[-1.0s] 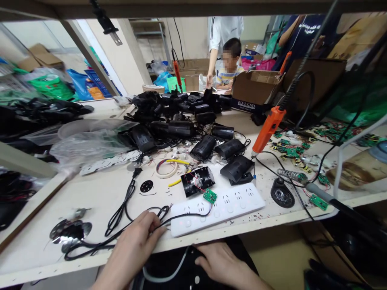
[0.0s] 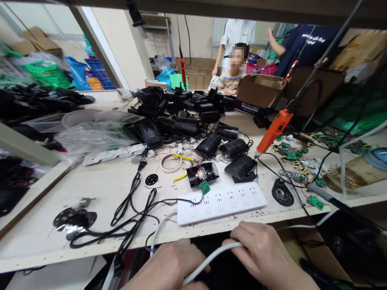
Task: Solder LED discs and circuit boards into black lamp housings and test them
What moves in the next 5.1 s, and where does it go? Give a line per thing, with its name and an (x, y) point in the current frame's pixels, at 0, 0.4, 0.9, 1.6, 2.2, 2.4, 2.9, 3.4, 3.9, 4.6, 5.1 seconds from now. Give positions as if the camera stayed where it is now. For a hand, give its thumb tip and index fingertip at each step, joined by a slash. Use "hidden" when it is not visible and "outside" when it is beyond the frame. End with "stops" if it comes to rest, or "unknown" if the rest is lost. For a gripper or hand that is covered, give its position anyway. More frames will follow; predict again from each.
bundled black power cord with plug: (138, 224) (139, 220) (161, 201) (214, 168) (213, 172) (212, 172) (211, 170) (213, 170) (130, 183) (128, 195) (128, 195)
green circuit board on a black lead: (205, 188) (205, 188) (192, 191) (188, 190) (188, 190) (188, 190) (188, 190) (188, 190) hidden hidden hidden
left hand: outside/(206, 277) (142, 222)/(139, 220) (170, 203)/(159, 202) (196, 221)/(194, 195) (195, 217)/(179, 197) (193, 219)/(174, 198) (194, 219)/(179, 199) (195, 217)/(181, 200) (131, 201)/(130, 188) (185, 186)/(185, 162) (192, 187)/(194, 165)
right hand: (229, 239)/(233, 247) (224, 258)/(213, 239) (170, 260)/(174, 241) (222, 194)/(221, 194) (222, 195)/(220, 196) (222, 196)/(220, 198) (218, 197)/(221, 200) (220, 190)/(217, 190) (158, 228)/(158, 214) (206, 178)/(204, 180) (205, 179)/(204, 182)

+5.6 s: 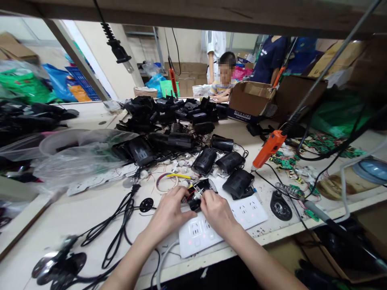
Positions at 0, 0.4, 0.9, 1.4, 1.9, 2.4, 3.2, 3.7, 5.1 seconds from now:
grey and black soldering iron: (330, 221) (330, 221) (330, 221) (330, 221) (331, 219) (303, 226) (248, 238) (240, 243) (232, 240)
white LED module with black disc: (201, 191) (201, 193) (199, 195) (200, 195) (202, 194) (204, 195) (208, 197) (209, 197) (206, 196)
left hand: (192, 211)/(190, 199) (188, 208)/(188, 212) (192, 210)/(193, 212) (196, 208)/(198, 208) (197, 206)/(197, 208) (199, 205)/(198, 210) (200, 206)/(198, 210) (201, 205)/(196, 208) (200, 206)/(196, 208)
right hand: (204, 198)/(202, 204) (211, 206)/(203, 205) (210, 202)/(205, 207) (287, 219)/(290, 226) (311, 210)/(315, 203) unknown

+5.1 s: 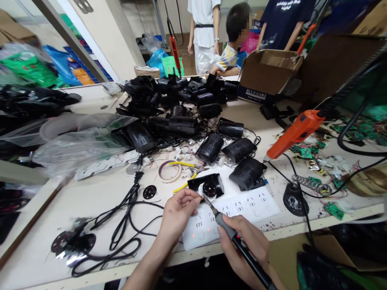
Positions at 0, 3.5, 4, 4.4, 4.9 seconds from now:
grey and black soldering iron: (239, 243) outside (271, 250) (241, 206) (282, 216)
left hand: (203, 198)/(199, 198) (169, 220)/(166, 216) (182, 222)/(186, 223) unknown
right hand: (225, 228)/(223, 222) (247, 267)/(247, 257) (247, 233)/(247, 220) (248, 192)/(235, 185) (272, 205)/(270, 192)

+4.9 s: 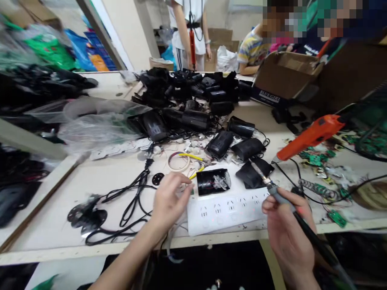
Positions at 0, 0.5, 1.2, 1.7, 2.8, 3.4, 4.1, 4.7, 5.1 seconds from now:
grey and black soldering iron: (293, 212) (277, 229) (259, 228) (236, 206) (226, 202) (239, 205) (245, 211) (245, 226) (244, 225)
white LED module with black disc: (220, 182) (220, 182) (217, 187) (220, 182) (212, 182) (218, 173) stops
left hand: (192, 187)/(194, 188) (217, 183)/(214, 184) (211, 182)/(204, 189) (211, 187)/(206, 193) (203, 198)/(209, 199) (113, 150)/(115, 152) unknown
right hand: (282, 202)/(280, 190) (261, 221)/(261, 207) (241, 208)/(240, 195) (216, 194)/(227, 177) (217, 190)/(216, 178) (224, 198)/(228, 184) (233, 201)/(235, 191) (229, 209)/(229, 204) (229, 206)/(230, 203)

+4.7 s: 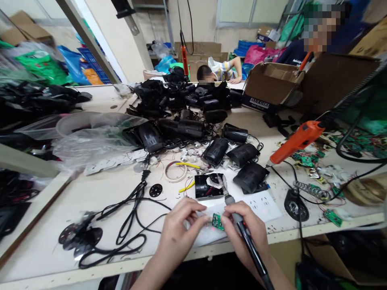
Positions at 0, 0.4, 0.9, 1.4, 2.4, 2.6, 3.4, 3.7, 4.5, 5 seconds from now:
grey and black soldering iron: (243, 232) (242, 231) (240, 225) (236, 207) (245, 207) (259, 209) (257, 205) (254, 201) (251, 207) (258, 205)
green circuit board with thin red wires: (218, 222) (218, 215) (204, 213) (203, 221) hidden hidden hidden hidden hidden hidden
left hand: (206, 214)/(203, 209) (211, 203)/(211, 198) (211, 188)/(207, 184) (218, 198)/(213, 199) (207, 185)/(206, 190) stops
right hand: (227, 216)/(226, 211) (227, 213)/(227, 210) (227, 212)/(226, 206) (223, 195)/(223, 185) (231, 194)/(229, 185) (244, 203)/(238, 186) (237, 193)/(229, 191) (234, 190)/(226, 189) (231, 193)/(222, 192) (239, 193)/(230, 190)

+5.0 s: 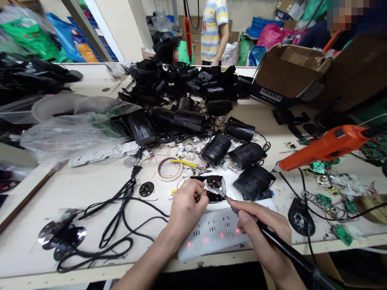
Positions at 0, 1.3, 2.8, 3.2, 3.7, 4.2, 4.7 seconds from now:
grey and black soldering iron: (265, 230) (267, 229) (260, 226) (258, 224) (258, 228) (263, 228) (268, 230)
right hand: (241, 211)/(231, 205) (243, 210)/(232, 205) (236, 207)/(226, 204) (233, 206)/(224, 203) (232, 208)/(222, 206) (238, 209)/(228, 206) (244, 213)/(234, 210)

